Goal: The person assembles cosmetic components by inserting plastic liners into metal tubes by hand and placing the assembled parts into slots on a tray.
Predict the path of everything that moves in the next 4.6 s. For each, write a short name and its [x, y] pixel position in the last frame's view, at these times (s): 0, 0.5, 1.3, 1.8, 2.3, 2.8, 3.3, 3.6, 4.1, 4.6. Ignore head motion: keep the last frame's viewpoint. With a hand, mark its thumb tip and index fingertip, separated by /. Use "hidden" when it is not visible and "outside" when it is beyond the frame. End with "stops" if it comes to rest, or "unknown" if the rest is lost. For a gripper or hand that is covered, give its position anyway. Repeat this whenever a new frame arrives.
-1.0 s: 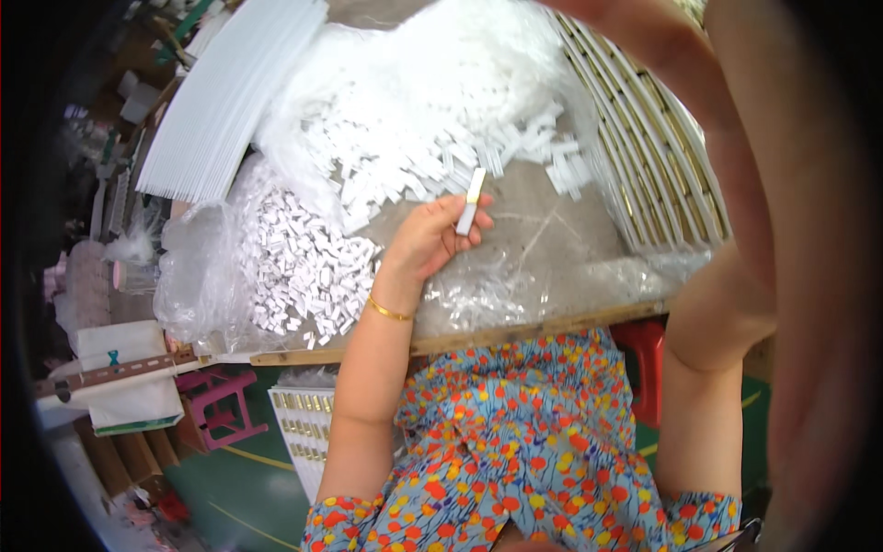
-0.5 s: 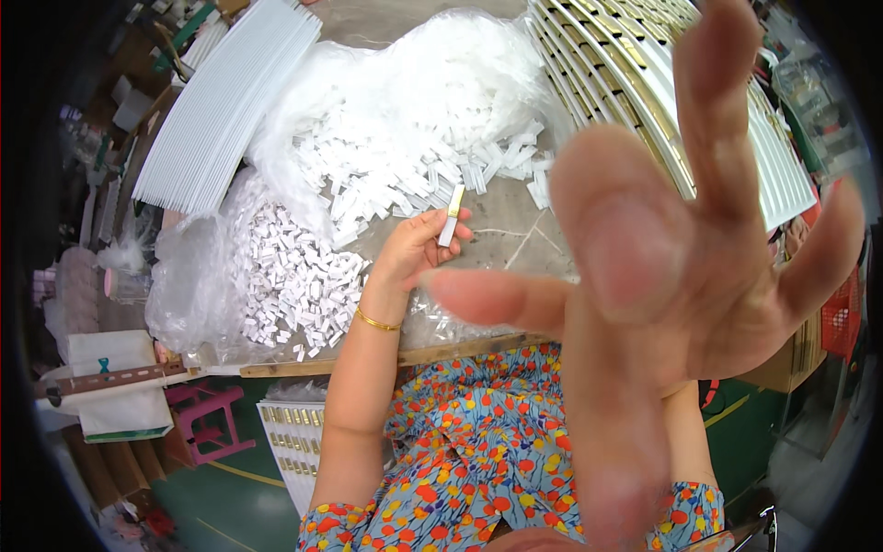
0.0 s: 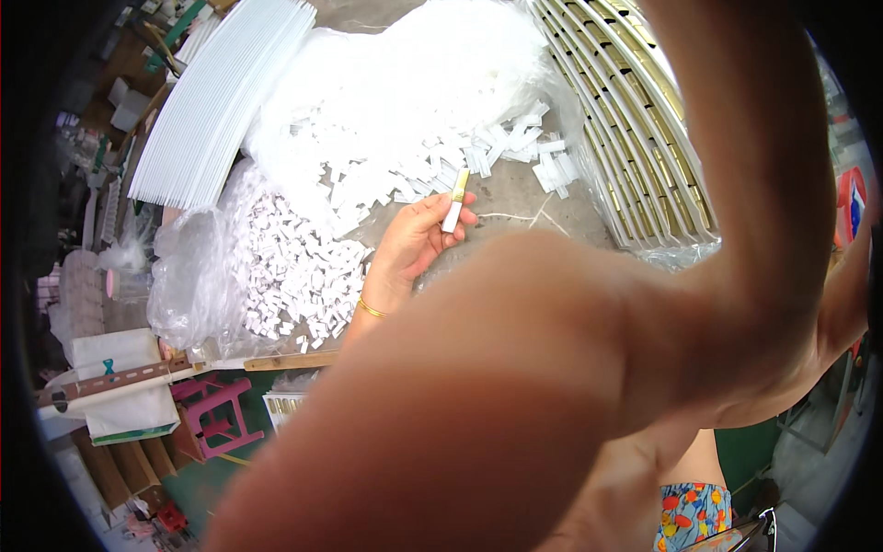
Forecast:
gold metal tube with white liner: [455, 200] [446, 198] [426, 183] [445, 189] [450, 191] [449, 194] [432, 173] [407, 172] [399, 172] [370, 223]
left hand: [445, 197]/[469, 201] [438, 195]/[460, 195] [430, 186]/[438, 184] [440, 192]/[454, 193] [444, 201]/[453, 201] [439, 205]/[453, 197] [423, 183]/[434, 174] [403, 176]/[410, 161] [393, 174]/[404, 164] [365, 230]/[371, 217]
right hand: [788, 194]/[632, 52] [815, 191]/[660, 20] [441, 220]/[440, 208] [458, 218]/[457, 211] [459, 230]/[450, 219] [461, 243]/[462, 238] [461, 207]/[461, 193] [474, 241]/[473, 235] [455, 210]/[448, 197] [461, 225]/[459, 211]

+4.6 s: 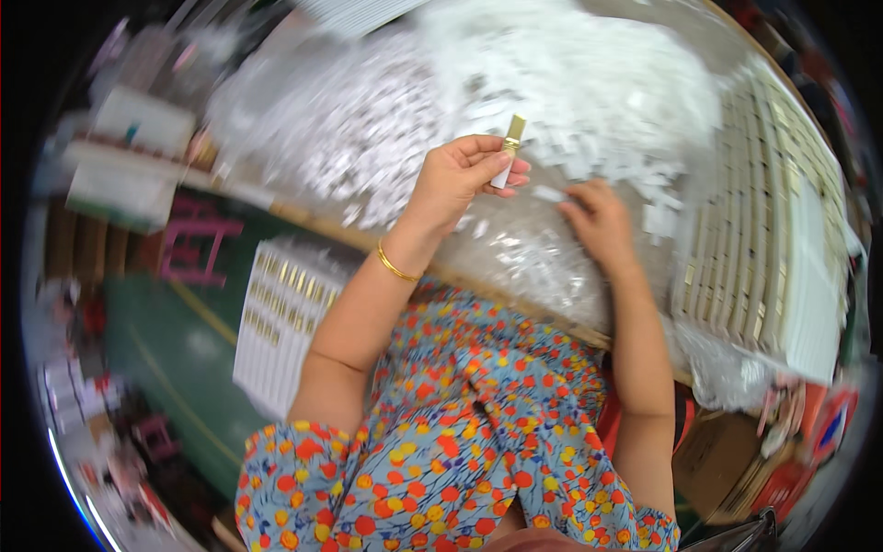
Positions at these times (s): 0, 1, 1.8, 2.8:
gold metal tube with white liner: [509, 150] [327, 368] hidden hidden
translucent white plastic liner: [548, 195] [548, 195] [548, 195] [570, 163]
left hand: [504, 153]/[511, 147] [332, 372]/[323, 368] [331, 298]/[318, 284] [573, 154]/[571, 152]
right hand: [566, 206]/[571, 194] [591, 181]/[594, 170] [569, 168]/[568, 164] [590, 254]/[591, 246]

